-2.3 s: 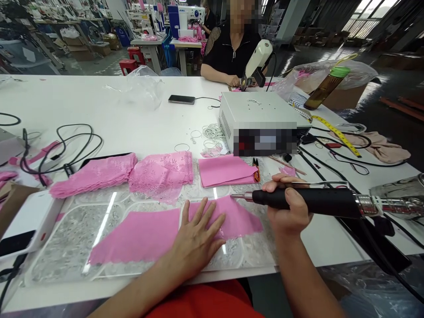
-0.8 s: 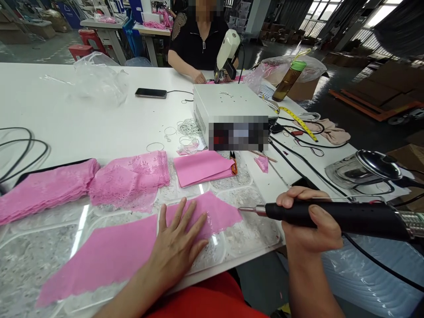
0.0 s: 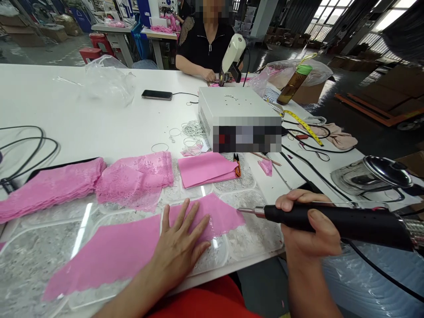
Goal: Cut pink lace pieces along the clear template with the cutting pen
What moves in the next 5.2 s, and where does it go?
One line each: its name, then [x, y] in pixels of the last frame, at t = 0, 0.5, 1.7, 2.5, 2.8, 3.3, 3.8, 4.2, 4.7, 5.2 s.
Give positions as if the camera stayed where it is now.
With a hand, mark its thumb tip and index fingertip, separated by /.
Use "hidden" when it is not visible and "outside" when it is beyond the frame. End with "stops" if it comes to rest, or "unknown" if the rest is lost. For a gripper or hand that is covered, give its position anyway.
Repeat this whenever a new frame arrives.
black cutting pen: [338, 223] [320, 213] [295, 203] [272, 197] [270, 198] [258, 197] [254, 200] [243, 207] [237, 207] [245, 211]
left hand: [207, 237]/[209, 216] [207, 238]/[209, 217] [196, 242]/[194, 216] [178, 250]/[178, 228] [177, 250]/[178, 229] [178, 252]/[178, 229] [172, 269]/[176, 246] [169, 280]/[175, 257] [170, 280]/[177, 255] [171, 286]/[178, 262]
right hand: [310, 213]/[302, 203] [292, 207]/[286, 200] [269, 199]/[263, 190] [240, 196]/[237, 191] [235, 198]/[231, 190] [221, 197]/[218, 192] [218, 204]/[213, 197] [202, 214]/[197, 206] [199, 214]/[192, 207] [205, 221]/[197, 214]

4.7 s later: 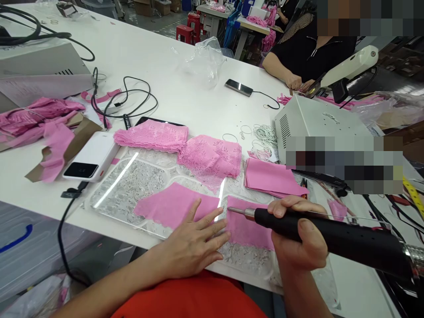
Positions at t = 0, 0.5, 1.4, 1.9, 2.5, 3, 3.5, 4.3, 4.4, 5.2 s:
black cutting pen: [325, 234] [338, 245] [394, 268] [373, 278] [345, 291] stops
layered pink lace panel: [172, 207] [172, 207] [172, 207] [172, 207] [188, 225] [182, 223] [180, 223] [147, 138] hidden hidden
layered pink lace panel: [250, 226] [250, 226] [250, 226] [250, 226] [199, 212] [185, 215] [182, 219] [149, 134] stops
left hand: [221, 253]/[231, 237] [222, 259]/[232, 243] [231, 253]/[238, 249] [292, 250]/[288, 249] [174, 195]/[172, 197] [149, 209]/[151, 211] [138, 216]/[142, 217] [125, 140]/[130, 143] [141, 152]/[147, 154] [177, 164]/[181, 164]
right hand: [300, 220]/[295, 210] [310, 231]/[303, 220] [393, 262]/[385, 244] unknown

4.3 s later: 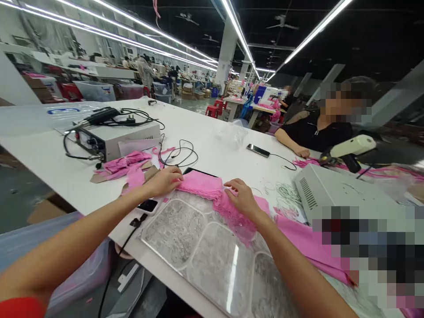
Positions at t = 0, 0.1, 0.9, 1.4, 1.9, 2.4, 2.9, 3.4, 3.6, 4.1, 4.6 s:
sheer pink lace piece: [237, 218] [237, 218] [239, 219] [232, 257] [227, 248] [228, 251] [222, 247] [221, 248] [228, 247] [223, 252] [223, 252]
left hand: [184, 183]/[185, 185] [193, 194]/[195, 196] [217, 208]/[220, 208] [207, 256]/[206, 258] [239, 297]/[242, 295] [237, 298]/[239, 298] [194, 261]/[202, 260] [192, 262]/[201, 260] [193, 260]/[203, 258] [197, 269]/[210, 257] [212, 214]/[213, 214]
right hand: [228, 190]/[225, 190] [236, 201]/[234, 204] [246, 244]/[244, 248] [261, 285]/[253, 288] [248, 287]/[245, 294] [252, 282]/[257, 294] [221, 266]/[219, 273] [218, 265]/[213, 267] [218, 273]/[205, 269] [243, 273]/[229, 264] [239, 209]/[239, 207]

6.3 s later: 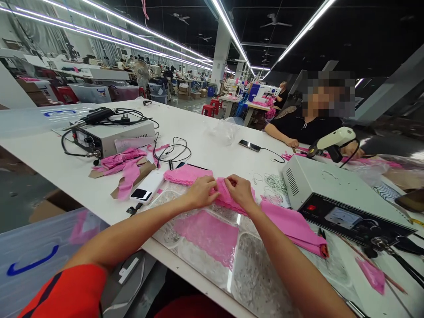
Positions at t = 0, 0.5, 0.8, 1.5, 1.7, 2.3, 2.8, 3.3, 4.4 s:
sheer pink lace piece: [225, 191] [257, 192] [286, 244] [281, 272] [282, 273] [282, 273] [282, 273] [282, 273] hidden
plain pink fabric piece: [293, 225] [293, 225] [293, 225] [293, 225] [293, 225] [281, 214] [282, 215] [285, 243] [276, 268]
plain pink fabric piece: hidden hidden hidden hidden hidden hidden [286, 219] [290, 247] [281, 273]
left hand: [219, 193]/[216, 191] [245, 197]/[243, 196] [252, 239]/[253, 240] [260, 236]/[262, 240] [271, 219]/[268, 214] [277, 215]/[271, 210] [276, 207]/[270, 208] [267, 233]/[266, 237] [259, 256]/[255, 266]
right hand: [225, 180]/[224, 184] [271, 184]/[271, 186] [309, 255]/[307, 251] [318, 288]/[319, 295] [317, 260]/[314, 264] [295, 231]/[293, 223] [305, 232]/[298, 228] [322, 273]/[312, 265] outside/[311, 300]

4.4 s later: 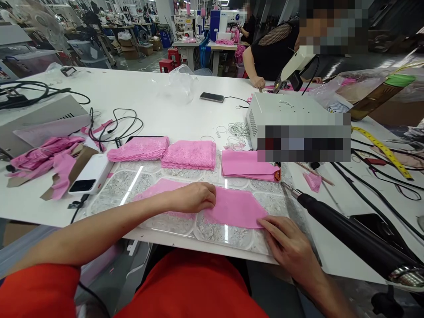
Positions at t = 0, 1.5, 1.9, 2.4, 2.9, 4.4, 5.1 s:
plain pink fabric piece: [235, 207] [239, 206] [229, 201] [213, 205] [163, 202] [167, 189] [167, 189]
left hand: [214, 204]/[211, 213] [212, 210]/[211, 215] [211, 205]/[210, 211] [206, 193]/[211, 200] [160, 180]/[166, 187] [153, 195]/[161, 188] [211, 211]/[209, 214]
right hand: [269, 229]/[257, 220] [270, 230]/[264, 221] [248, 215]/[242, 213] [233, 185]/[223, 182] [175, 183]/[169, 182] [210, 214]/[200, 213] [235, 218]/[229, 215]

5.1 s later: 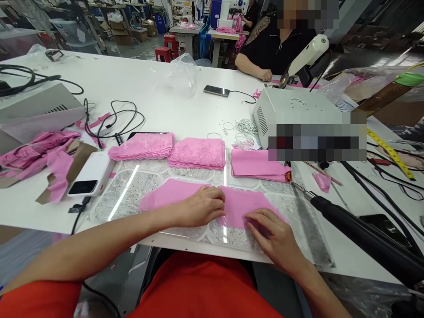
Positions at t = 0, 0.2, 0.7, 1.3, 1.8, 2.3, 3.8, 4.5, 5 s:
black cutting pen: [361, 234] [361, 234] [361, 234] [361, 234] [361, 234] [361, 234] outside outside hidden
plain pink fabric piece: [246, 205] [247, 207] [255, 207] stops
left hand: [225, 213]/[222, 216] [226, 215]/[230, 215] [237, 223]/[253, 212] [246, 221]/[262, 200] [261, 227]/[275, 211] [262, 227]/[276, 212] unknown
right hand: [251, 221]/[245, 218] [266, 220]/[260, 215] [302, 232]/[292, 218] [296, 230]/[292, 214] [303, 234]/[297, 220] [319, 230]/[326, 216] outside/[402, 234] outside/[411, 241] unknown

